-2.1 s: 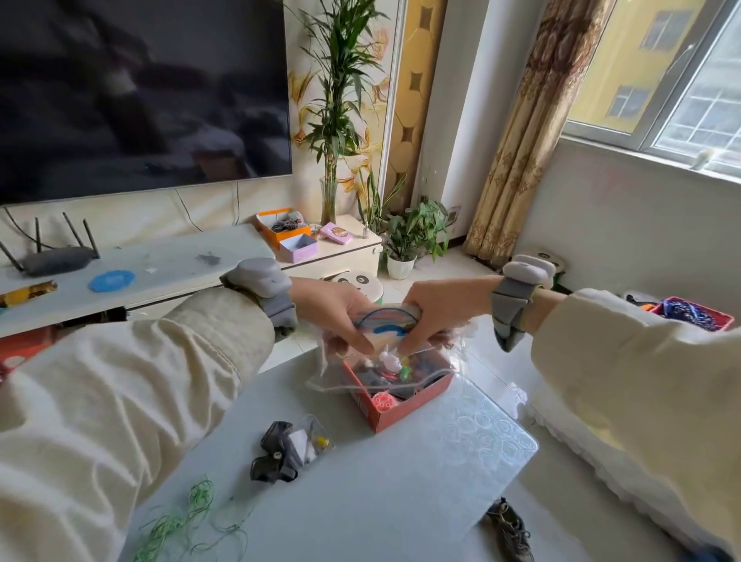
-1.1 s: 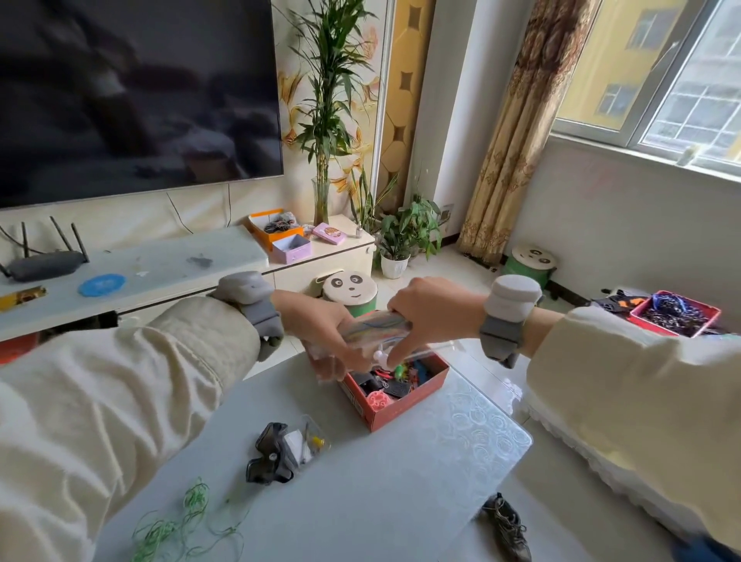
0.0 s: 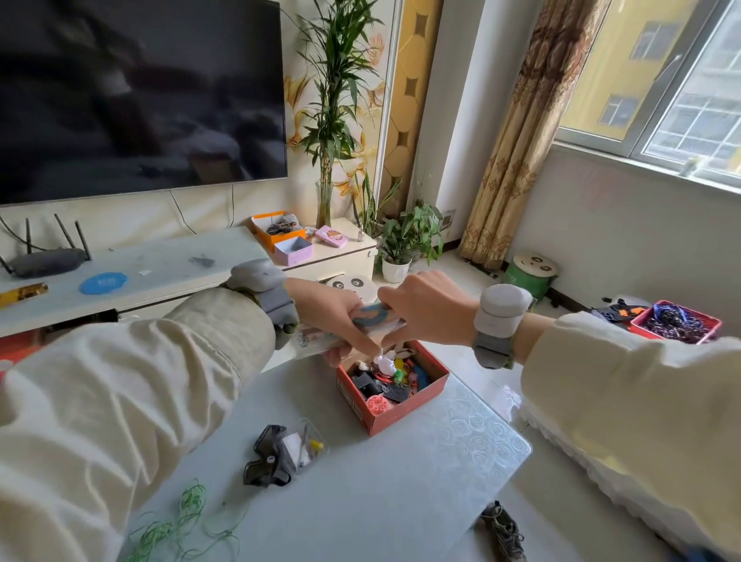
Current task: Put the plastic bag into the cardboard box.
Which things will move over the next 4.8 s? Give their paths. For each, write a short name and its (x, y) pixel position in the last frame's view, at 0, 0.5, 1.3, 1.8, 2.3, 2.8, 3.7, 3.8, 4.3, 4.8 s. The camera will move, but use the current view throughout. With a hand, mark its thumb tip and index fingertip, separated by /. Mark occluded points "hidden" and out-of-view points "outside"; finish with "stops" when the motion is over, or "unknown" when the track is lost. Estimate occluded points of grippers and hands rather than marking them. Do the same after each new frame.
clear plastic bag with colorful contents: (368, 321) (378, 319) (433, 321) (411, 345) (411, 353) stops
left hand: (375, 353)/(357, 351) (369, 346)/(362, 343) (430, 301)/(426, 318) (422, 349)/(423, 351) (417, 358)/(417, 358) (417, 359)/(409, 361) (404, 384)/(410, 384) (404, 391)/(411, 387) (393, 391)/(394, 397) (328, 444)/(330, 448)
right hand: (373, 334)/(382, 294) (388, 343)/(396, 322) (442, 329)/(450, 333) (419, 355)/(425, 352) (433, 384)/(429, 377) (438, 366)/(426, 354) (427, 367)/(416, 370) (421, 375)/(410, 377) (416, 380)/(408, 381) (363, 414)/(356, 413)

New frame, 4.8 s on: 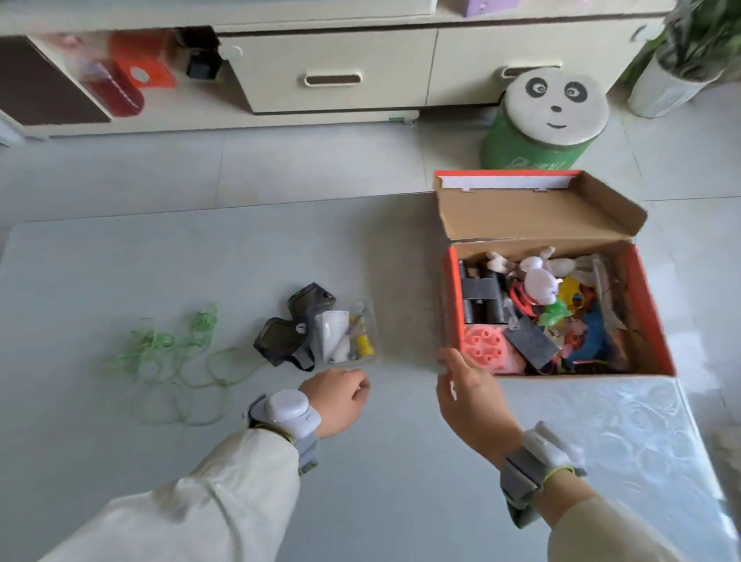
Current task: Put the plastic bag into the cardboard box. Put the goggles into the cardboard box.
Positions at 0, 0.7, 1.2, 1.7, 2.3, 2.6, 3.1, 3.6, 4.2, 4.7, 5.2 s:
left hand: (366, 381)/(370, 381) (314, 356)/(316, 351) (312, 329)/(305, 318) (305, 318)/(299, 318) (437, 355)/(445, 344) (545, 351)/(547, 353) (544, 345)/(561, 356) (535, 356)/(552, 356) (542, 346)/(567, 352) (434, 345)/(439, 335) (314, 332)/(310, 327)
right hand: (446, 374)/(438, 359) (342, 340)/(379, 319) (353, 343)/(388, 322) (346, 326)/(365, 299) (470, 346)/(466, 343) (644, 343)/(636, 338) (600, 339)/(586, 334) (621, 313)/(613, 315) (600, 334)/(587, 337) (508, 341)/(497, 338) (355, 346)/(387, 324)

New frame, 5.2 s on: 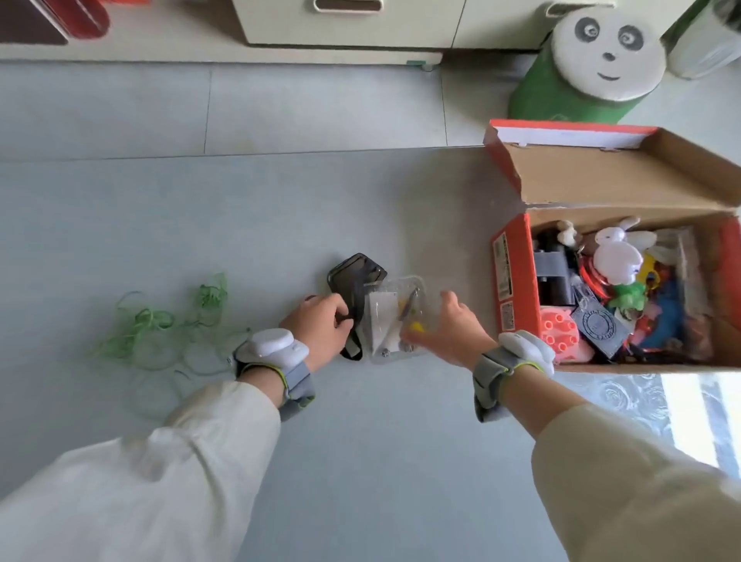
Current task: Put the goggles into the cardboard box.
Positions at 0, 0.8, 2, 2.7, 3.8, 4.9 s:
clear plastic container: (395, 316) (453, 293) (671, 258) (659, 259) (677, 268) (675, 245)
left hand: (349, 314)/(343, 308) (350, 333)/(349, 338) (681, 251)/(646, 251) (692, 256)/(622, 244) (686, 251)/(635, 254) (645, 298)/(636, 229)
right hand: (401, 332)/(433, 304) (451, 311)/(487, 293) (738, 291)/(733, 283) (677, 312)/(709, 243) (722, 284)/(720, 266) (730, 280)/(737, 229)

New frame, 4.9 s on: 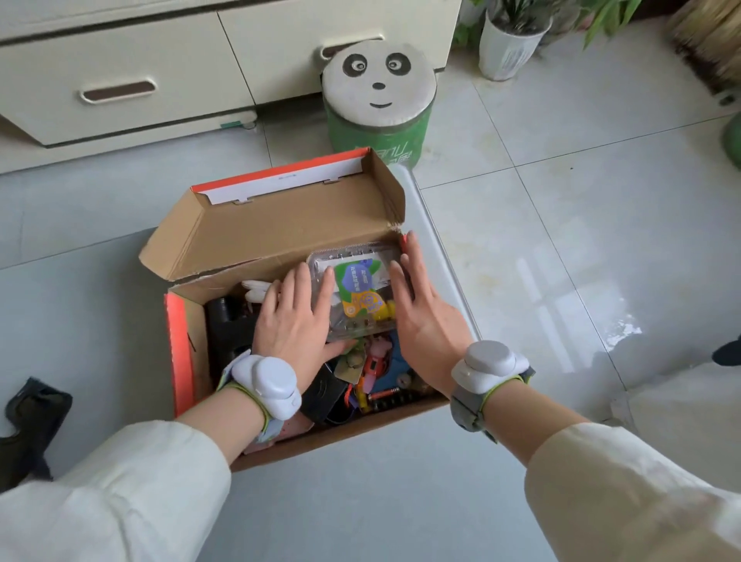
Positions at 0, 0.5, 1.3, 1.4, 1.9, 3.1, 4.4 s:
black goggles: (25, 435) (25, 435) (25, 435) (25, 435) (25, 435) (43, 457) (350, 369)
left hand: (342, 355)/(314, 283) (360, 342)/(325, 285) (336, 342)/(301, 282) (306, 359)/(280, 303) (25, 440)/(36, 418) outside (310, 357)/(297, 372)
right hand: (407, 320)/(397, 264) (393, 352)/(390, 302) (390, 338)/(387, 301) (374, 373)/(370, 307) (92, 454)/(100, 391) (19, 449)/(29, 416) (373, 347)/(399, 326)

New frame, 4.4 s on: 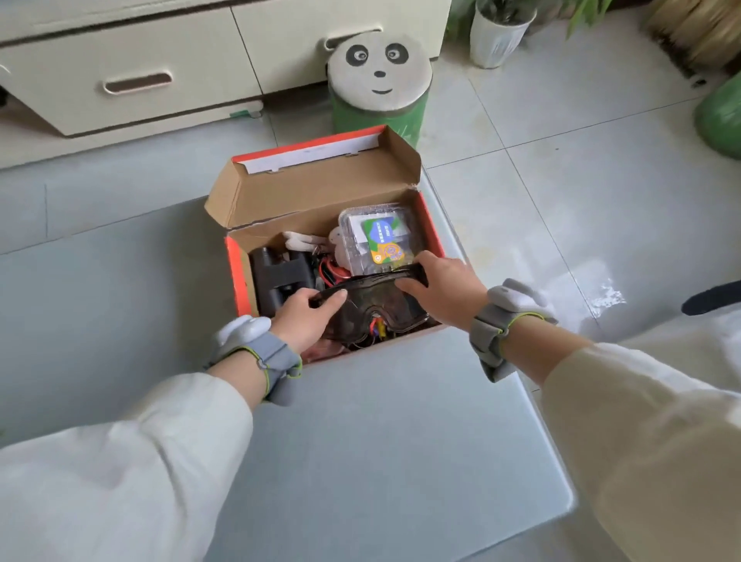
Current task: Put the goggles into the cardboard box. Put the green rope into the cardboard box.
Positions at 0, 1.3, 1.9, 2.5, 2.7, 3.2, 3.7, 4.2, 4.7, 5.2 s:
black goggles: (373, 306) (336, 313) (360, 319) stops
green rope: outside outside outside (15, 447) outside outside outside hidden hidden hidden
left hand: (345, 288)/(333, 305) (232, 335)/(254, 332) outside outside outside outside outside unknown
right hand: (396, 276)/(414, 263) (297, 313)/(309, 300) outside outside outside outside unknown

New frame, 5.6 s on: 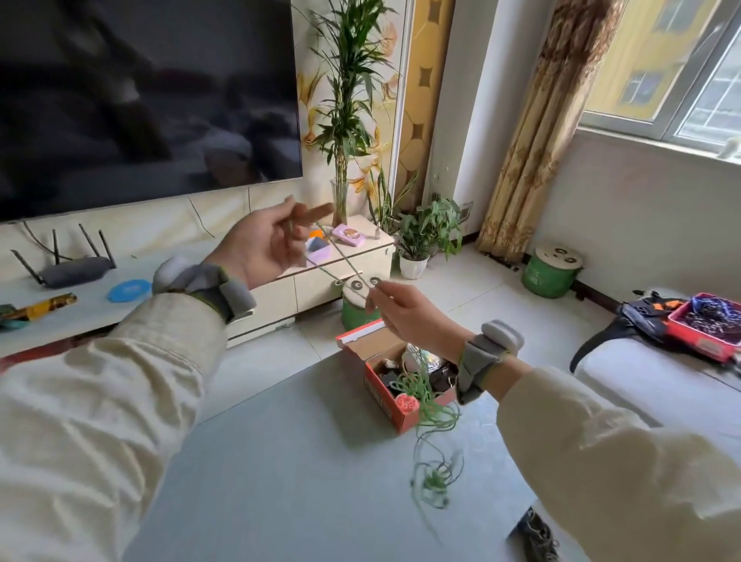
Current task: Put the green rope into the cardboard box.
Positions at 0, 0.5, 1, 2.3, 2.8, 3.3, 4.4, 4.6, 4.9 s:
green rope: (428, 411) (382, 380) (400, 365) (427, 372) (475, 361) (426, 321) (360, 317) (357, 296) (350, 316)
left hand: (298, 201)/(303, 213) (282, 227)/(306, 241) (395, 308)/(399, 300) (345, 264)/(351, 290) (396, 333)/(360, 344) (343, 289)/(372, 315) (364, 269)/(375, 290) (358, 241)/(361, 269) (344, 245)/(343, 267)
right hand: (370, 288)/(367, 313) (387, 284)/(376, 302) (399, 273)/(388, 282) (399, 330)/(395, 340) (413, 301)/(411, 306) (407, 309)/(415, 314) (379, 308)/(391, 273) (359, 342)/(363, 315) (376, 335)/(372, 346)

